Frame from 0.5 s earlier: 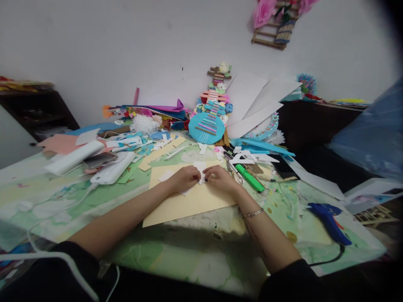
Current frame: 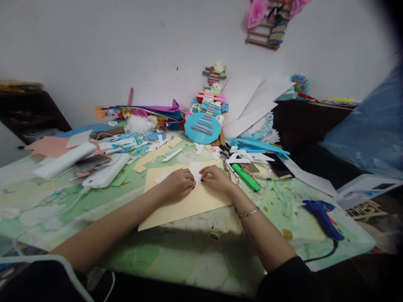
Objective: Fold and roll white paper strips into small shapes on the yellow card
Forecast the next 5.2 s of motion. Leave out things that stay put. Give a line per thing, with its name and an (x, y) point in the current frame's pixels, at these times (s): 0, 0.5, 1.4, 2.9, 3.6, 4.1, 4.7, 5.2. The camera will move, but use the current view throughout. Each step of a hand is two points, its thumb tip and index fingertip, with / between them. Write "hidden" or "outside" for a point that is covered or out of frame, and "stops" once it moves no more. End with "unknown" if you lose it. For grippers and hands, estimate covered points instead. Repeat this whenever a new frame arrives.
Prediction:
left hand: (193, 186)/(197, 188) (193, 188)/(198, 189) (192, 188)/(198, 188) (194, 189)/(199, 189) (194, 180)/(194, 181) stops

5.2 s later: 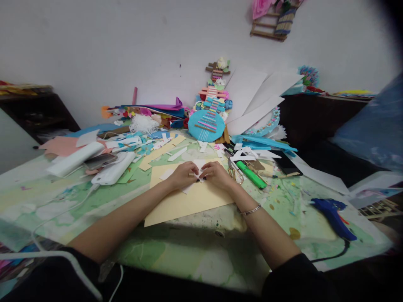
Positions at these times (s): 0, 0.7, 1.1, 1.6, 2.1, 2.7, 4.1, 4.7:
left hand: (197, 179)/(198, 176) (197, 183)/(203, 184) stops
right hand: (205, 177)/(199, 178) (205, 177)/(200, 177) (207, 177)/(202, 177) (206, 177)/(200, 178) (206, 177)/(201, 178) (207, 176)/(203, 173) (199, 161)/(196, 160) (215, 164)/(209, 162)

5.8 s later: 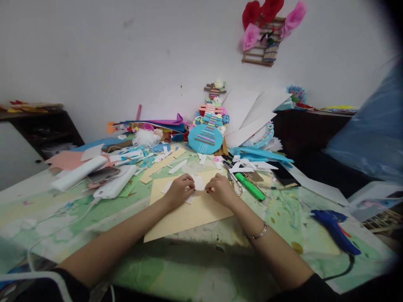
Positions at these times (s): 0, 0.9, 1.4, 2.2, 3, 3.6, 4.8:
left hand: (193, 187)/(194, 190) (196, 192)/(200, 194) (197, 194)/(199, 195) (196, 194)/(198, 195) (194, 195)/(196, 195) (194, 194)/(195, 195) (195, 204)/(203, 200)

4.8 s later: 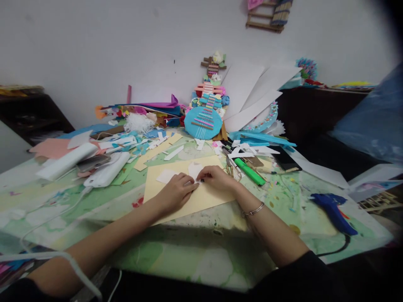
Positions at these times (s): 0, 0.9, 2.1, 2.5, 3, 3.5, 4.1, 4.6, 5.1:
left hand: (192, 190)/(200, 187) (194, 192)/(200, 189) (193, 191)/(202, 186) (194, 191)/(202, 186) (201, 204)/(203, 185) (202, 204)/(203, 184) (206, 205)/(202, 184) stops
right hand: (206, 179)/(197, 181) (204, 179)/(199, 177) (203, 179)/(201, 178) (205, 178)/(204, 176) stops

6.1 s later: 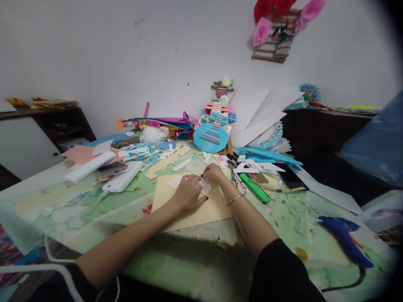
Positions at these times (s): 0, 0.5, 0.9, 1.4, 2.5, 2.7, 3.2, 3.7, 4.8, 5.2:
left hand: (206, 197)/(201, 193) (201, 192)/(196, 188) (203, 200)/(197, 190) (179, 183)/(186, 176) (193, 188)/(195, 191) (191, 188)/(194, 190) (190, 189)/(193, 190) (191, 189)/(195, 191) (192, 188)/(192, 190) (192, 190)/(191, 191)
right hand: (204, 177)/(204, 174) (216, 176)/(212, 175) (219, 185)/(216, 177) (219, 183)/(215, 181) (218, 188)/(214, 185) (218, 188)/(214, 186) stops

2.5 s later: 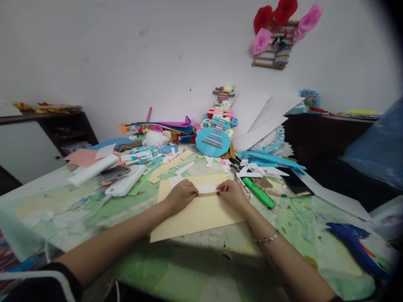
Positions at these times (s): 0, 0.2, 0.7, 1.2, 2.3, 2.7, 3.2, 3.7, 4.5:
left hand: (196, 193)/(198, 195) (194, 193)/(197, 194) (194, 194)/(197, 195) (194, 194)/(198, 195) (195, 193)/(195, 194) (195, 194)/(194, 195) (194, 193)/(195, 191) (201, 195)/(202, 196) (199, 205)/(203, 195)
right hand: (222, 193)/(217, 190) (222, 192)/(218, 190) (219, 194)/(219, 193) (219, 194)/(218, 193) (220, 193)/(220, 193) (220, 193)/(220, 193) (220, 192)/(217, 190) (220, 193)/(216, 195) (221, 204)/(217, 195)

